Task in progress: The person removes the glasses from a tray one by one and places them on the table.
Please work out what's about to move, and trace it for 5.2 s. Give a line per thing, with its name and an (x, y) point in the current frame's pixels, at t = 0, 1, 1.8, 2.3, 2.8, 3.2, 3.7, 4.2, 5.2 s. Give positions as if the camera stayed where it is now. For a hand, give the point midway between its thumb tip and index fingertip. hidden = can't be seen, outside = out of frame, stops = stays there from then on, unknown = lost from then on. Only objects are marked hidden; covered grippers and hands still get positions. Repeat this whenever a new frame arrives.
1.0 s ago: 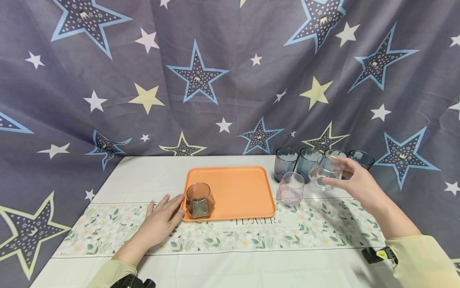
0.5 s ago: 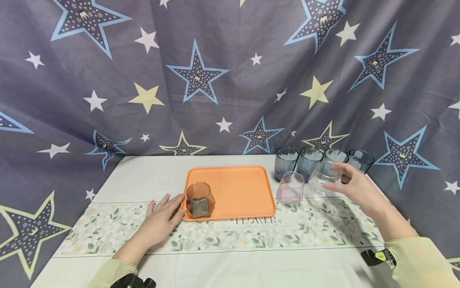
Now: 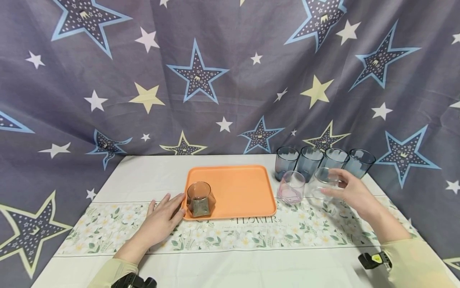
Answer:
right hand: (319, 178) (315, 181) (317, 183) (318, 167) (299, 157) (277, 158) (246, 164) (226, 168) (200, 182)

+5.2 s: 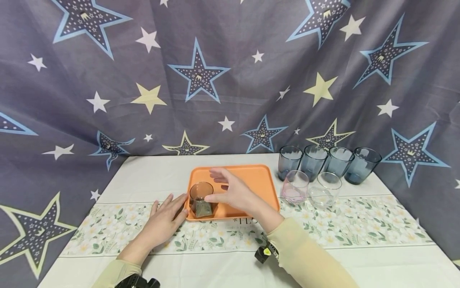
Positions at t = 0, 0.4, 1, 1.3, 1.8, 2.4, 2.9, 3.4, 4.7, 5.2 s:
smoky gray square-bottomed glass: (203, 200) (203, 200) (202, 200) (202, 200) (202, 200) (203, 200) (203, 200) (207, 195) (254, 172) (282, 164)
right hand: (203, 182) (200, 188) (199, 191) (198, 192) (198, 193) (197, 193) (198, 193) (202, 188) (249, 166) (278, 156)

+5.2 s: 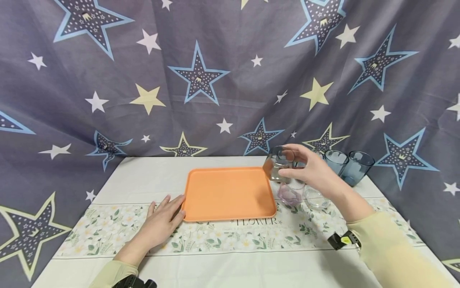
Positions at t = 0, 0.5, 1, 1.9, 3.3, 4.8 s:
smoky gray square-bottomed glass: (280, 166) (304, 161) (326, 162) (355, 169) (351, 189) (348, 195)
right hand: (276, 158) (300, 153) (323, 152) (352, 161) (351, 181) (351, 186)

